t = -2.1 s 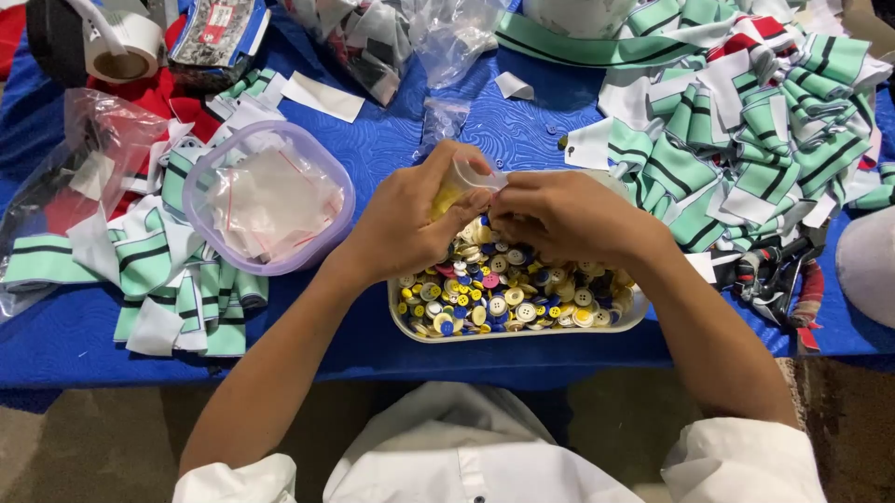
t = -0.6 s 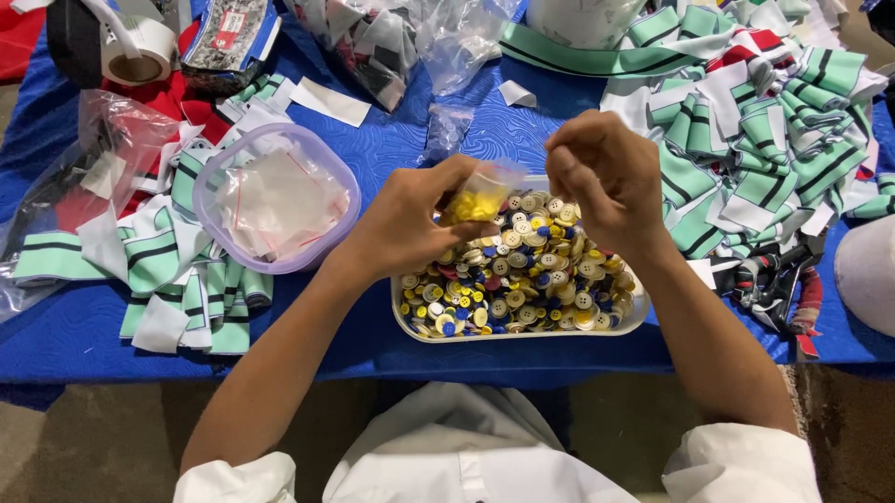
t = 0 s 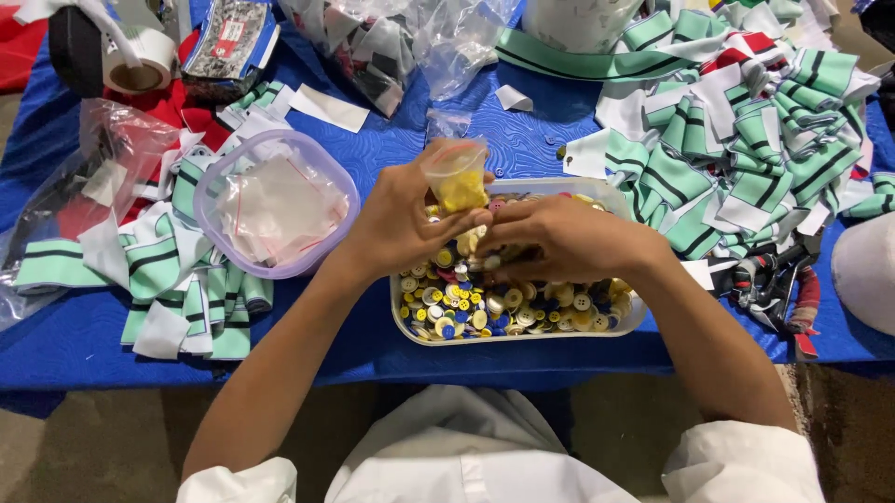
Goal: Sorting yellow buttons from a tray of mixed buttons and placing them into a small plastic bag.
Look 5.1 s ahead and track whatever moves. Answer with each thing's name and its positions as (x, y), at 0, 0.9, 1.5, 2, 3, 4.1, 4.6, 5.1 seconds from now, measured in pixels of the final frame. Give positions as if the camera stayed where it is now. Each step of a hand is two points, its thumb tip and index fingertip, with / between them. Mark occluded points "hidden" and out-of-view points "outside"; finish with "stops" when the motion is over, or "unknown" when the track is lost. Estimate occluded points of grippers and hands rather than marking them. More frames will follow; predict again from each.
small clear zip bag of yellow buttons: (457, 179) (469, 177) (466, 175) (466, 177) (468, 180) (468, 183) (469, 184) (475, 199)
left hand: (497, 211)/(491, 152) (485, 212)/(479, 163) (491, 205)/(481, 154) (493, 202)/(487, 153) (491, 205)/(485, 155) (490, 206)/(488, 156) (491, 207)/(488, 158) (498, 221)/(502, 177)
right hand: (497, 275)/(473, 252) (515, 220)/(488, 206) (503, 292)/(481, 285) (492, 294)/(470, 277) (518, 214)/(494, 215) (519, 197)/(498, 186) (514, 204)/(499, 195) (524, 193)/(518, 184)

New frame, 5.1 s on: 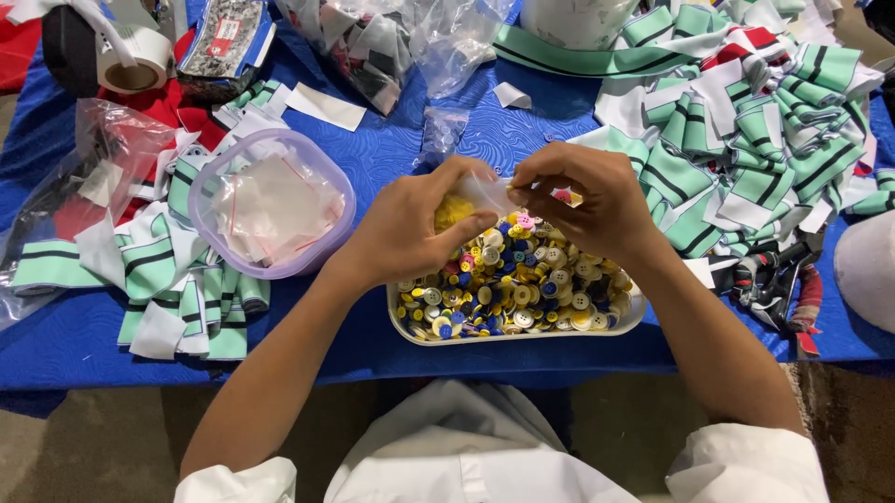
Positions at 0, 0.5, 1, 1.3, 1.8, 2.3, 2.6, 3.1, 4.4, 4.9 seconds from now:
small clear zip bag of yellow buttons: (468, 200) (473, 206) (468, 179) stops
left hand: (493, 222)/(496, 177) (494, 227)/(496, 185) (483, 221)/(480, 154) (482, 212)/(475, 153) (485, 212)/(470, 175) (486, 210)/(469, 169) (489, 209)/(468, 175) (490, 208)/(467, 176) (482, 212)/(471, 161) (480, 217)/(476, 167)
right hand: (519, 193)/(512, 184) (516, 188)/(506, 186) (508, 222)/(491, 213) (490, 280)/(473, 239) (496, 247)/(480, 233) (497, 229)/(487, 222) (497, 221)/(484, 216) (514, 202)/(492, 196) (536, 231)/(518, 210) (509, 263)/(473, 228)

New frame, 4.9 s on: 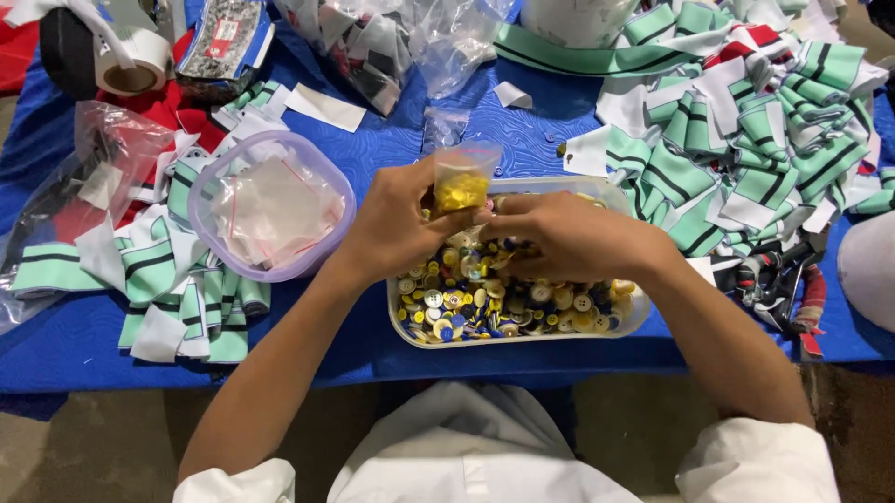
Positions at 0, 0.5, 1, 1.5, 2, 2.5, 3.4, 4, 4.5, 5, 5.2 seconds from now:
small clear zip bag of yellow buttons: (463, 180) (463, 183) (461, 181) (461, 184) (461, 188) (463, 188) (458, 197) (458, 201) (472, 215) (472, 217) (469, 210)
left hand: (481, 220)/(477, 169) (484, 220)/(483, 166) (487, 207)/(484, 163) (484, 211)/(488, 163) (485, 211)/(486, 165) (486, 213)/(489, 168) (489, 216)/(479, 186) (489, 213)/(495, 186) (498, 236)/(499, 206) (500, 239)/(506, 206) (495, 233)/(501, 189)
right hand: (510, 266)/(474, 231) (496, 242)/(477, 229) (507, 190)/(500, 215) (517, 233)/(500, 222) (515, 220)/(500, 216) (516, 222)/(499, 212) (518, 234)/(498, 224) (519, 231)/(509, 227) (522, 214)/(513, 206) (523, 211)/(517, 202) (528, 195)/(515, 192)

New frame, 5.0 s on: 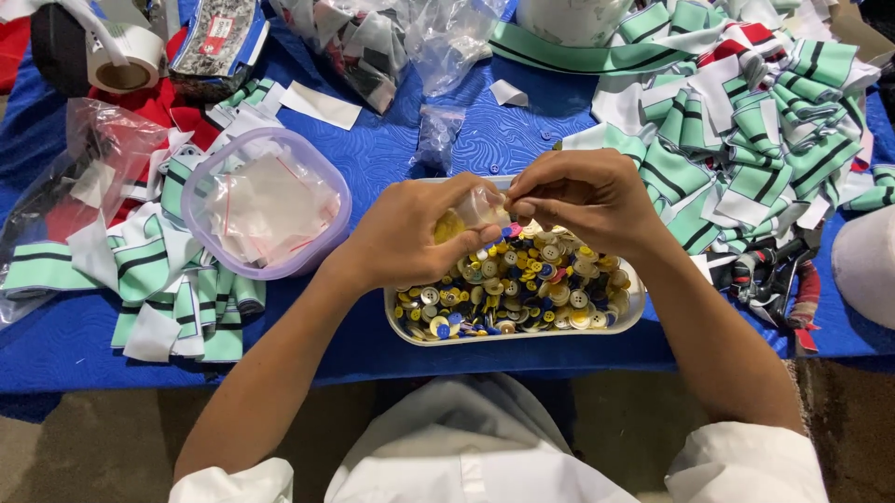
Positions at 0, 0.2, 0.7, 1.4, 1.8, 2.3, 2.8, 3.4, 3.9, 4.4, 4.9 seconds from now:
small clear zip bag of yellow buttons: (468, 212) (466, 205) (464, 181) (463, 193) (459, 192) (453, 191) (466, 203) (461, 192) (473, 192) (479, 207) (475, 202)
left hand: (497, 235)/(503, 201) (492, 229)/(498, 185) (482, 218)/(483, 159) (486, 219)/(486, 177) (484, 208)/(491, 171) (489, 211)/(484, 167) (490, 224)/(492, 191) (488, 208)/(491, 169) (487, 223)/(486, 175) (486, 235)/(499, 185) (490, 241)/(495, 198)
right hand: (520, 206)/(514, 197) (525, 191)/(512, 188) (494, 268)/(472, 234) (521, 198)/(494, 195) (523, 203)/(495, 194) (511, 223)/(488, 208) (522, 198)/(512, 186) (533, 171)/(505, 170) (515, 215)/(501, 211) (523, 197)/(520, 183) (510, 203)/(505, 197)

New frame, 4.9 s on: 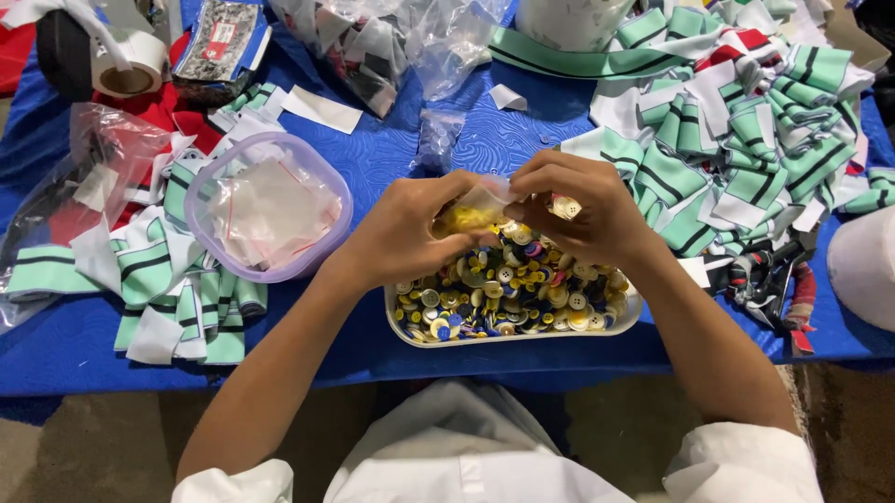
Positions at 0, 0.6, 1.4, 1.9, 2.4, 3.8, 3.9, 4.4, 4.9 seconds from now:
small clear zip bag of yellow buttons: (474, 205) (475, 204) (464, 185) (466, 191) (469, 191) (470, 203) (471, 203) (454, 186) (449, 189)
left hand: (489, 244)/(494, 201) (482, 230)/(491, 188) (480, 218)/(478, 184) (486, 219)/(485, 185) (487, 225)/(488, 192) (491, 230)/(481, 211) (489, 228)/(481, 211) (482, 210)/(476, 163) (482, 212)/(477, 170)
right hand: (509, 206)/(505, 200) (512, 206)/(500, 194) (535, 183)/(519, 161) (494, 250)/(478, 235) (510, 211)/(498, 210) (518, 199)/(499, 191) (518, 203)/(500, 192) (527, 188)/(500, 174) (512, 232)/(485, 229)

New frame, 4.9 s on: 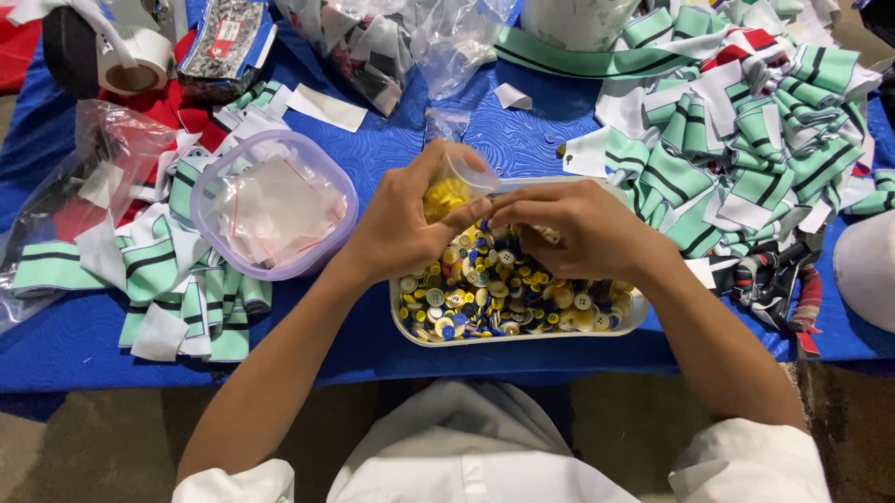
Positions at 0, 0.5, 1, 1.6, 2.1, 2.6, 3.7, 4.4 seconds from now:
left hand: (489, 210)/(484, 168) (494, 219)/(482, 185) (498, 219)/(486, 188) (497, 221)/(488, 191) (498, 221)/(488, 192) (498, 222)/(490, 191) (485, 210)/(484, 156) (484, 210)/(482, 164)
right hand: (519, 231)/(491, 227) (499, 262)/(473, 249) (505, 231)/(492, 223) (506, 222)/(488, 212) (512, 223)/(491, 209) (511, 225)/(491, 208) (513, 217)/(488, 213) (502, 234)/(490, 233)

